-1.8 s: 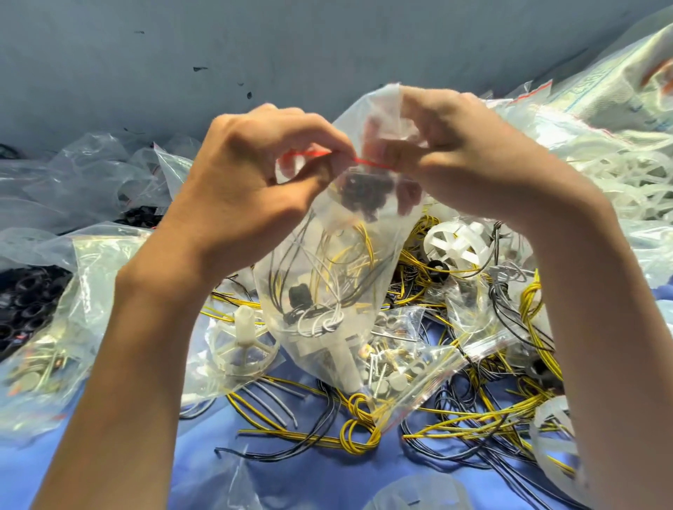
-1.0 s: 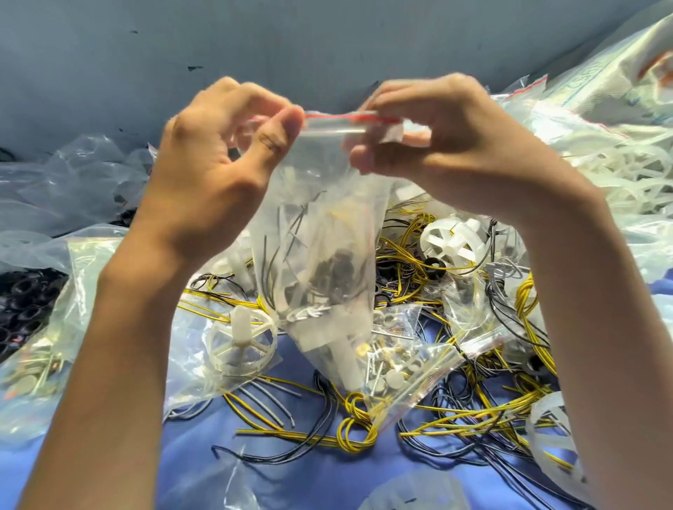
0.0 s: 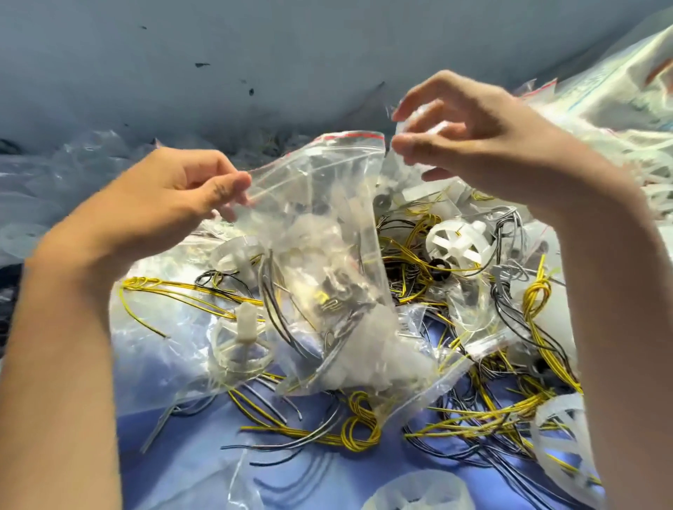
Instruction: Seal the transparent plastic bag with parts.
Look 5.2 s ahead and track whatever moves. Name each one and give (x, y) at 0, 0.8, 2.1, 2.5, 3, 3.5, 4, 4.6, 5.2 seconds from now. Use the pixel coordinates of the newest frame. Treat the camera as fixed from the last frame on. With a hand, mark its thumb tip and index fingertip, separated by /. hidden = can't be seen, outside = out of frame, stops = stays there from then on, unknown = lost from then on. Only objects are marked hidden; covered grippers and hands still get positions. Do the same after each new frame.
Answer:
small bag of dark metal parts: (343, 282) (346, 295) (345, 293) (344, 294) stops
left hand: (252, 174)/(253, 204) (227, 177)/(233, 177) (231, 175)/(218, 152) (233, 173)/(215, 150) (253, 169)/(249, 157) (249, 177)/(251, 160) (262, 177)/(258, 169) (264, 169)/(261, 168) (278, 163)/(272, 167)
right hand: (388, 141)/(389, 126) (386, 137)/(398, 128) (367, 138)/(372, 158) (379, 142)/(374, 157) (388, 138)/(388, 151) (385, 141)/(384, 149) (384, 141)/(384, 150) (374, 141)/(372, 148) (362, 153)/(359, 161)

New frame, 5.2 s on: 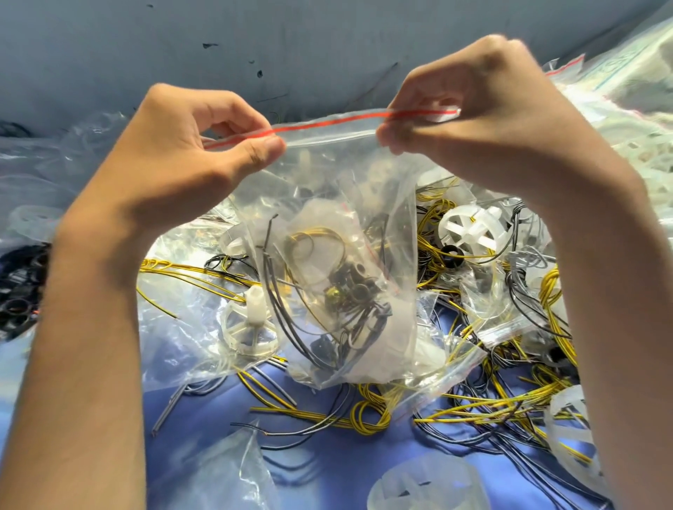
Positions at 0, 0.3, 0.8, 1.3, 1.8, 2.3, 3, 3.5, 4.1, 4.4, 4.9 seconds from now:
left hand: (289, 141)/(283, 144) (295, 144)/(286, 150) (285, 141)/(280, 147) (291, 143)/(283, 152) (283, 145)/(279, 150) (298, 143)/(291, 147) (310, 139)/(303, 144) (315, 143)/(307, 143) (311, 139)/(305, 140) (305, 140)/(297, 146) (289, 145)/(288, 144)
right hand: (377, 130)/(374, 139) (364, 136)/(372, 152) (360, 131)/(365, 155) (352, 140)/(357, 162) (351, 140)/(356, 165) (361, 136)/(360, 156) (358, 134)/(361, 155) (358, 132)/(358, 156) (362, 132)/(361, 155) (354, 134)/(354, 154) (351, 135)/(353, 155)

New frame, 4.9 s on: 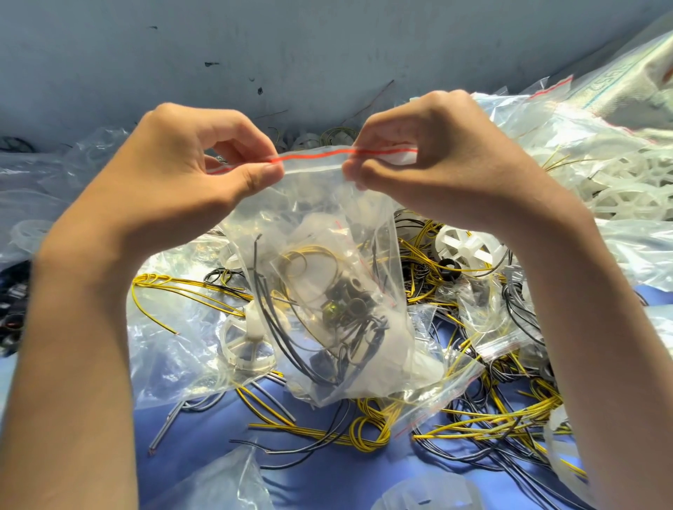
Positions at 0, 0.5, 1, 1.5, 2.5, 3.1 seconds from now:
clear zip bag filled with parts and wires: (323, 274) (325, 273) (330, 267) (342, 244) (354, 174) (347, 95)
small bag of dark metal parts: (348, 303) (348, 302) (350, 300) (356, 281) (374, 222) hidden
left hand: (288, 165)/(288, 165) (291, 163)/(284, 166) (240, 179)/(269, 166) (275, 153)/(263, 141) (364, 179)/(355, 200) (255, 71)/(292, 107)
right hand: (349, 155)/(351, 174) (353, 153)/(353, 173) (375, 148)/(390, 163) (390, 104)/(398, 151) (446, 16)/(445, 36) (329, 161)/(344, 76)

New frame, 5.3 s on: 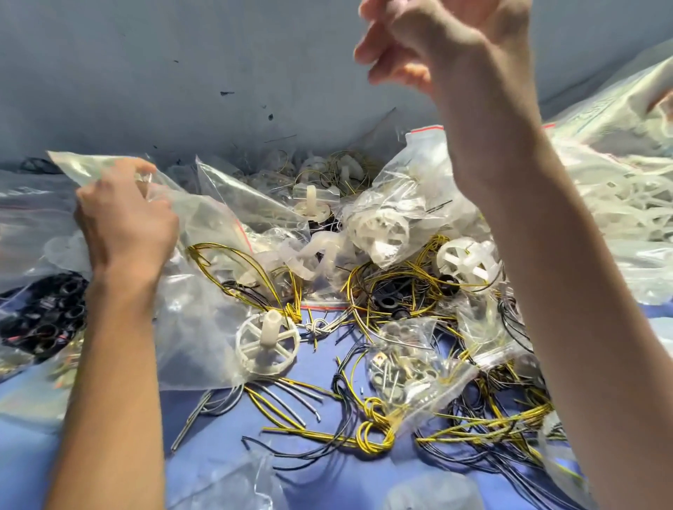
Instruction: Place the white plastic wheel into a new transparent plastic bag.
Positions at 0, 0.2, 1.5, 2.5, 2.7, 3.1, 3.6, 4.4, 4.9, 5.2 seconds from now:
clear zip bag with red seal: (184, 279) (183, 284) (298, 200) (319, 171) (275, 181) (233, 206) (269, 243) (284, 258) (310, 244) (296, 217)
white plastic wheel with shaft: (267, 343) (267, 343) (267, 343) (267, 343) (267, 343) (267, 343) (267, 343) (350, 245) (358, 240) (329, 244)
left hand: (156, 196)/(154, 167) (175, 196)/(179, 184) (276, 132)/(269, 117) (271, 137)/(302, 139) (207, 96)/(208, 104) (100, 118)/(118, 134) (258, 223)/(271, 190) (273, 234)/(313, 220) (313, 208)/(347, 186) (317, 183)/(344, 147)
right hand: (389, 30)/(371, 29) (374, 87)/(356, 91) (353, 175)/(356, 172) (339, 144)/(373, 149) (351, 179)/(369, 176) (303, 205)/(321, 229) (291, 356)/(252, 307) (345, 214)/(343, 210) (340, 205)/(347, 195) (329, 234)/(313, 190)

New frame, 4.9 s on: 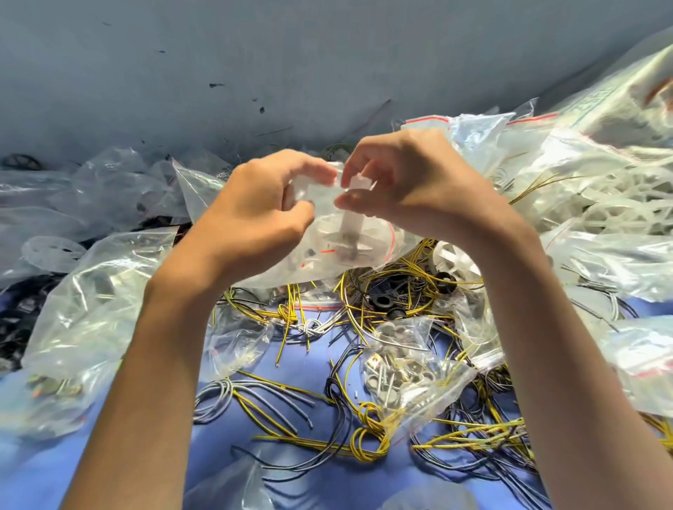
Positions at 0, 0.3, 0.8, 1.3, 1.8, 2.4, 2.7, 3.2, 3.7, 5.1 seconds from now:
clear zip bag with red seal: (300, 242) (282, 213) (287, 200) (287, 211) (281, 242) (281, 247) (285, 253) (293, 266) (297, 268) (281, 247)
white plastic wheel with shaft: (350, 237) (319, 242) (295, 231) (270, 242) (254, 279) (246, 286) (249, 292) (253, 300) (262, 309) (240, 322)
white spoked plastic wheel: (454, 261) (454, 261) (454, 261) (454, 261) (454, 261) (461, 217) (450, 207) (445, 207) (349, 214) (286, 277)
left hand: (303, 203)/(338, 179) (306, 176)/(334, 137) (276, 153)/(282, 100) (274, 161)/(299, 111) (256, 164)/(276, 133) (265, 176)/(288, 149) (283, 175)/(297, 152) (298, 196)/(313, 167) (318, 180)/(353, 152) (293, 242)/(295, 225)
right hand: (332, 200)/(338, 188) (320, 231)/(303, 184) (307, 193)/(298, 194) (298, 197)/(342, 210) (378, 174)/(380, 172) (435, 194)/(423, 183) (420, 178)/(412, 168) (417, 170)/(408, 168) (351, 164)/(351, 166) (318, 170)/(369, 186)

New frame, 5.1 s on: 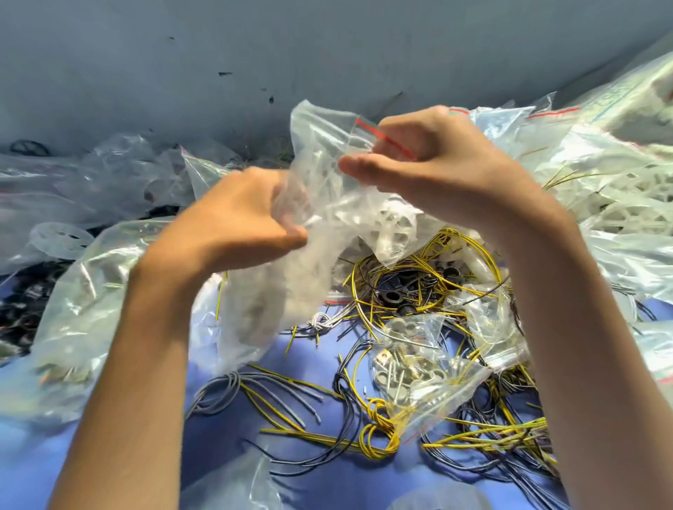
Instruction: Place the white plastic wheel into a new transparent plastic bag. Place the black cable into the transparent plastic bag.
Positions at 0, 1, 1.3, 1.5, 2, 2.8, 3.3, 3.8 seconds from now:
clear zip bag with red seal: (297, 237) (300, 311) stops
white plastic wheel with shaft: (252, 313) (212, 374) (212, 374) (212, 374) (212, 374) (212, 374) hidden hidden
white spoked plastic wheel: (300, 268) (231, 328) (231, 328) (231, 328) (231, 328) (231, 328) hidden hidden
black cable bundle: (347, 415) (350, 414) (347, 412) (346, 383) (367, 232) (365, 142) (379, 159) (395, 169)
left hand: (306, 233)/(308, 216) (344, 379)/(328, 367) (341, 360)/(338, 358) (346, 329)/(354, 325) (345, 176)/(335, 154) (343, 155)/(371, 100) (347, 167)/(359, 154) (380, 201)/(374, 145)
right hand: (336, 158)/(386, 177) (353, 220)/(363, 226) (351, 226)/(355, 232) (337, 237)/(341, 239) (339, 209)/(337, 197) (365, 85)/(360, 126) (388, 121)/(382, 139) (397, 132)/(392, 149)

